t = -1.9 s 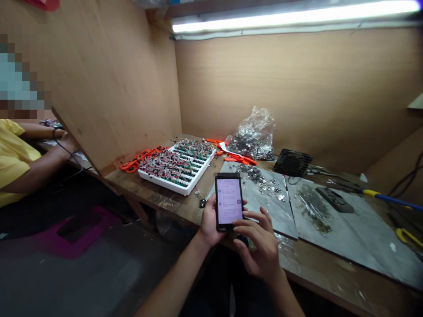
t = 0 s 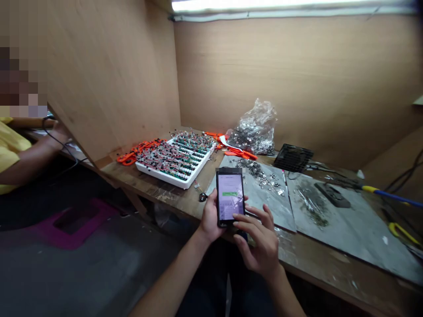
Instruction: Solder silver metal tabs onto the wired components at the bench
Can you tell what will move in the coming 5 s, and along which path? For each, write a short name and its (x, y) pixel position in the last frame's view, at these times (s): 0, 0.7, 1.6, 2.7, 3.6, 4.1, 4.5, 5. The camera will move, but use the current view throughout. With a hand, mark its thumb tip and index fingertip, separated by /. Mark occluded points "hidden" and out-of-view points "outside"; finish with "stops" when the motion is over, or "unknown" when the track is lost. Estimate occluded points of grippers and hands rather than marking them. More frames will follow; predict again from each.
right hand: (237, 235)/(234, 228) (235, 234)/(233, 226) (238, 229)/(236, 221) (235, 238)/(232, 224) (224, 246)/(223, 221) (226, 246)/(225, 221) (242, 234)/(238, 228) (224, 247)/(223, 221)

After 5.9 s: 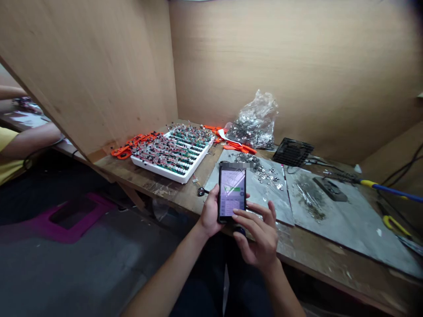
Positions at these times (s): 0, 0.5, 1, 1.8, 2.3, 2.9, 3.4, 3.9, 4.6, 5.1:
right hand: (236, 232)/(232, 220) (232, 233)/(229, 219) (239, 226)/(234, 218) (240, 226)/(236, 218) (222, 241)/(221, 215) (241, 224)/(237, 216) (239, 223)/(235, 216) (241, 224)/(236, 219) (228, 232)/(228, 214) (239, 230)/(235, 220)

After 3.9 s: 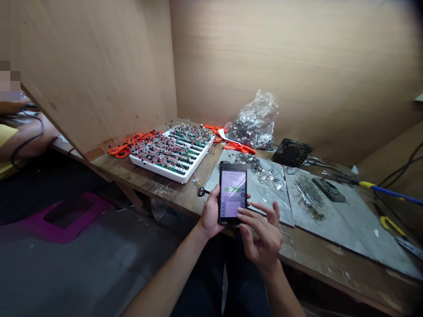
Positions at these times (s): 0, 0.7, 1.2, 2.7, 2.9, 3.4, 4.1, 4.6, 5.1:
black smartphone: (233, 195) (233, 194) (232, 195) (230, 196) (231, 196) (231, 195) (274, 236) (296, 264) (316, 287)
left hand: (220, 184)/(243, 188) (220, 184)/(244, 187) (220, 184)/(244, 189) (219, 184)/(240, 186) (218, 184)/(241, 187) (219, 184)/(242, 185) (262, 215)/(278, 227) (289, 246)/(295, 257) outside/(323, 284)
right hand: (243, 226)/(237, 220) (229, 234)/(229, 215) (240, 231)/(236, 222) (232, 214)/(244, 186) (248, 229)/(260, 206) (254, 231)/(262, 212) (272, 278)/(270, 243) (290, 300)/(284, 259) outside/(301, 283)

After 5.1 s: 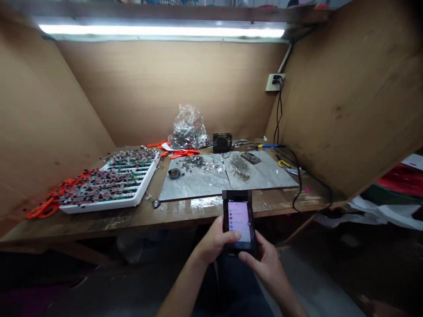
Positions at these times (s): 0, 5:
left hand: (242, 233)/(242, 220) (129, 171)/(120, 168)

